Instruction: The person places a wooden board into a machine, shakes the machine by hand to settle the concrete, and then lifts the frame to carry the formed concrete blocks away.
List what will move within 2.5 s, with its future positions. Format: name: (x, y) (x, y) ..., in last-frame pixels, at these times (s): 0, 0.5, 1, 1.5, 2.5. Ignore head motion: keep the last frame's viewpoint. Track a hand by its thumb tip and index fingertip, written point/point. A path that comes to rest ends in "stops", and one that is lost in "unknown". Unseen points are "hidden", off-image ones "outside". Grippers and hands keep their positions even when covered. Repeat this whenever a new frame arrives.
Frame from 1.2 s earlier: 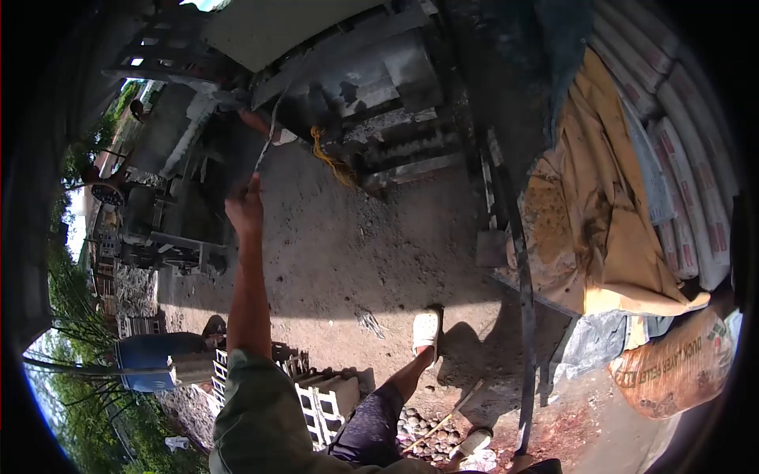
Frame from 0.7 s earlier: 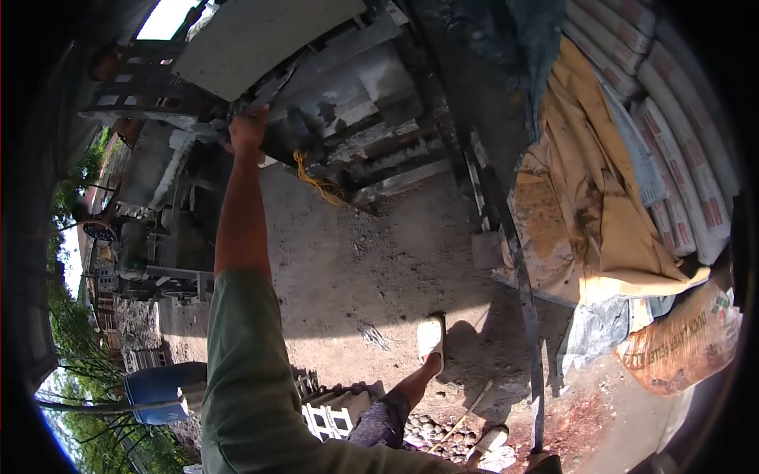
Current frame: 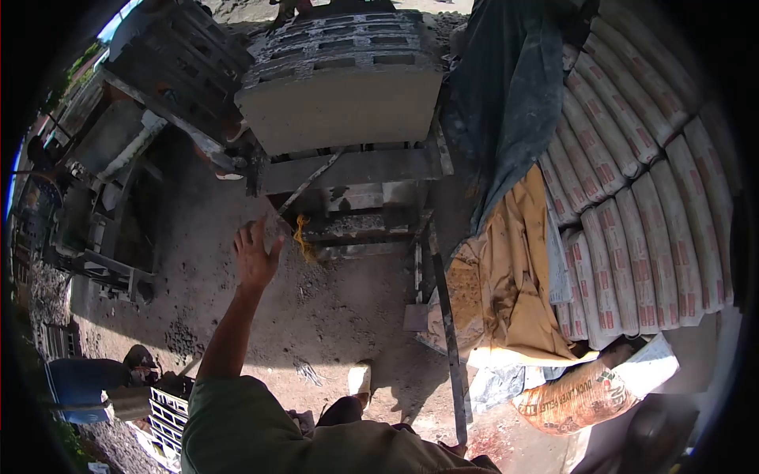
pair of hollow concrete blocks on a board: (342, 104) (342, 104) (342, 104) (344, 105) outside
left hand: (282, 239)/(263, 217) (214, 235)/(219, 243) (249, 70)/(264, 80) (270, 99)/(283, 109) (225, 14)/(242, 21)
right hand: (444, 438)/(461, 437) (491, 248)/(485, 249) (445, 44)/(434, 72) (433, 74)/(417, 88) outside

